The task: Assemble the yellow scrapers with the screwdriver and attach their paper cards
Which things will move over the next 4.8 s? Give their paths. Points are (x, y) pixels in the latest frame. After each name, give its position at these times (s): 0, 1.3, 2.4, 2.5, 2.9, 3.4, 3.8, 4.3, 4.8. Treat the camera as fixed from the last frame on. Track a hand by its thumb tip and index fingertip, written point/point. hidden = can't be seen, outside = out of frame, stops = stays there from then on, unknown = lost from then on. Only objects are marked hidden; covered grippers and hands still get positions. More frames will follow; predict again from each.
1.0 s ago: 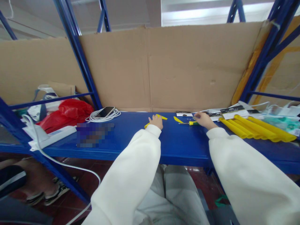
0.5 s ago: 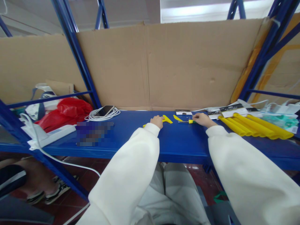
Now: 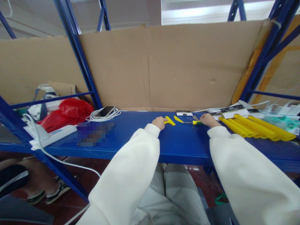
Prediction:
metal scraper blade: (196, 119) (197, 118) (175, 118) (175, 118) (176, 120) (177, 121) (176, 121) (178, 119) (178, 116)
right hand: (201, 119)/(199, 121) (194, 117)/(200, 117) (177, 122)/(181, 121) (177, 122)/(180, 122) (178, 123)/(179, 123) (179, 122)/(179, 123) (179, 124)/(179, 124) (179, 123)/(180, 122) (179, 120)/(181, 122)

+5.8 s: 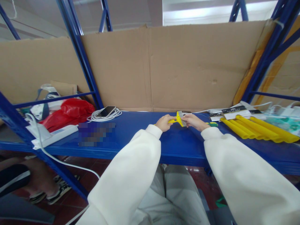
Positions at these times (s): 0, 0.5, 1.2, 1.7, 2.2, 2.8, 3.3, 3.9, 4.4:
yellow scraper body: (168, 122) (167, 122) (161, 123) stops
metal scraper blade: (182, 118) (181, 118) (174, 119) (176, 118) (176, 118) (176, 119) (176, 120) (178, 121) hidden
yellow clamp plate: (176, 116) (176, 116) (176, 116) (181, 119) (181, 118) (184, 114) (187, 117) (180, 116) (178, 119)
right hand: (178, 118)/(182, 120) (179, 118)/(180, 120) (183, 119)/(181, 120) (180, 122)/(181, 122) (183, 120)/(180, 118) (184, 114)/(184, 115) (187, 114)/(185, 114) (177, 115)/(180, 117) (176, 117)/(178, 119)

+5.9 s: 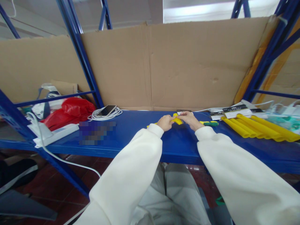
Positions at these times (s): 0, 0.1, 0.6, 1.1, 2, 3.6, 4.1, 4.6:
left hand: (173, 122)/(176, 117) (173, 121)/(176, 116) (172, 119)/(177, 113) (170, 120)/(177, 116) (173, 124)/(179, 120) (174, 126)/(180, 122) stops
right hand: (176, 117)/(180, 115) (176, 117)/(179, 115) (173, 117)/(177, 117) (174, 120)/(178, 120) (196, 120)/(191, 118) unknown

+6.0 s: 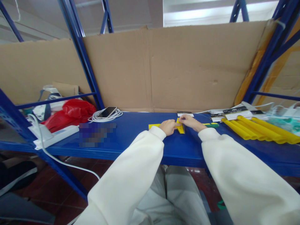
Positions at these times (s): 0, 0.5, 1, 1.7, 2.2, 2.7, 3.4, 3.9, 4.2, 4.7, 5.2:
yellow clamp plate: (180, 126) (181, 126) (179, 121) (178, 119) (176, 117) (171, 108) (170, 116) stops
left hand: (175, 127)/(179, 126) (175, 127)/(180, 126) (174, 124)/(180, 121) (173, 123)/(176, 117) (171, 121)/(174, 115) (174, 114)/(173, 113) (173, 121)/(173, 120) stops
right hand: (180, 121)/(179, 121) (179, 120)/(179, 120) (179, 116)/(178, 115) (176, 118)/(176, 120) (182, 113)/(181, 116) (192, 119)/(191, 120) (191, 118)/(189, 118) (195, 119)/(191, 117) (198, 119)/(194, 117) (193, 120)/(191, 121) (190, 120)/(187, 120)

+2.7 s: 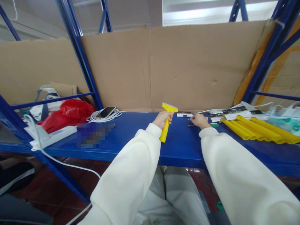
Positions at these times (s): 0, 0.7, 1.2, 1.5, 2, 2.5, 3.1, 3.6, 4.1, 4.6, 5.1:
yellow clamp plate: (170, 108) (170, 116) (171, 116) (170, 116) (170, 115) (171, 115) (171, 116) (171, 116) (171, 116) stops
small metal screw: hidden hidden hidden hidden hidden (186, 119) (186, 119) (182, 121) (181, 122) (181, 121) (175, 116)
left hand: (173, 114)/(172, 113) (172, 121)/(173, 120) stops
right hand: (192, 119)/(190, 120) (191, 119)/(189, 118) (194, 119)/(191, 117) (198, 119)/(194, 117) (192, 120)/(191, 121) (190, 120)/(186, 120) (187, 120)/(185, 121) (183, 120)/(181, 122) (182, 121)/(180, 124) (183, 121)/(179, 123) (174, 118)/(176, 116)

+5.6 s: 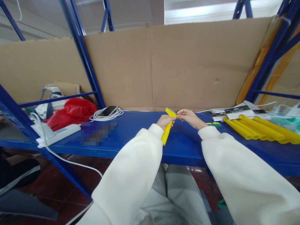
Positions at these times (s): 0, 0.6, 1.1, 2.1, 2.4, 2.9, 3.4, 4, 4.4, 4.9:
yellow clamp plate: (171, 113) (172, 113) (171, 112) (167, 115) stops
green and yellow screwdriver: (210, 124) (210, 124) (210, 124) (187, 123) (185, 116) (187, 111) (186, 112) (183, 113) (183, 112) (183, 111)
left hand: (176, 119)/(175, 120) (176, 118)/(175, 119) (174, 118)/(173, 118) (170, 119)/(170, 119) stops
right hand: (175, 116)/(177, 114) (176, 116)/(177, 113) (187, 112)/(187, 111) (194, 125)/(192, 125) (188, 115)/(190, 117) (191, 102)/(193, 108) (189, 103)/(192, 108) (188, 108)/(190, 109) (188, 103)/(191, 107) (189, 102)/(193, 107)

